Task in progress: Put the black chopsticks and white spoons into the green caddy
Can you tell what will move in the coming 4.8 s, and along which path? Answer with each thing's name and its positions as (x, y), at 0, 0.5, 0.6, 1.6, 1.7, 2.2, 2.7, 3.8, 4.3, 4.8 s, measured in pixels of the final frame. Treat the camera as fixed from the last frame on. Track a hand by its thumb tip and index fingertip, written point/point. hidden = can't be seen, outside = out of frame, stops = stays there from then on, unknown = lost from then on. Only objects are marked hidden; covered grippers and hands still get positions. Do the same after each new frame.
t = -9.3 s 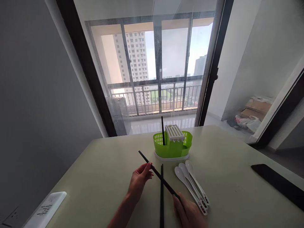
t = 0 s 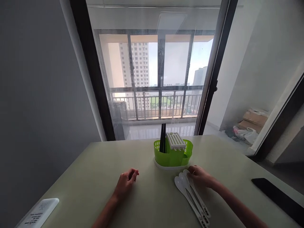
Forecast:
white spoon: (196, 191) (205, 176) (194, 160) (162, 150) (163, 152) (165, 150) stops
white spoon: (189, 199) (189, 199) (189, 199) (189, 199) (189, 199) (189, 199) (189, 199) (152, 146) (159, 139) (160, 148)
left hand: (138, 171)/(138, 178) (139, 171)/(139, 179) (139, 171)/(138, 179) (140, 173)/(139, 181) (140, 174)/(139, 181) (141, 175)/(140, 181) (154, 179)/(155, 182) (136, 134)/(135, 133) (150, 136)/(151, 135) (153, 146)/(157, 147)
right hand: (189, 174)/(190, 175) (197, 154)/(193, 154) (194, 142)/(190, 141) (168, 150)/(163, 152) (168, 151)/(164, 154) (175, 163)/(169, 158) (209, 199)/(206, 197) (212, 197)/(207, 196) unknown

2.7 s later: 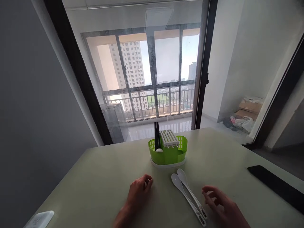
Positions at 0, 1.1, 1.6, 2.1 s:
white spoon: (187, 198) (141, 149) (151, 139) (153, 148)
left hand: (151, 180)/(152, 182) (124, 137)/(125, 136) (142, 137)/(143, 136) (146, 148)/(151, 148)

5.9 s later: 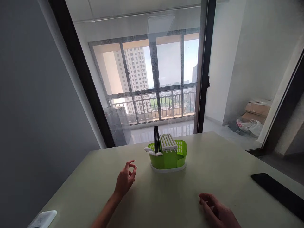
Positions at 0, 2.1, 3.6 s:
green utensil caddy: (168, 156) hidden (192, 146)
left hand: (136, 167)/(136, 162) (134, 179)/(136, 179) (142, 175)/(144, 175)

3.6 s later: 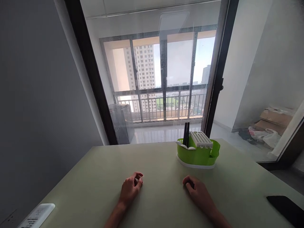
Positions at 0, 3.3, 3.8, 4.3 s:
green utensil caddy: (198, 153) hidden hidden (191, 156)
left hand: (141, 177)/(143, 177) (143, 185)/(146, 183) stops

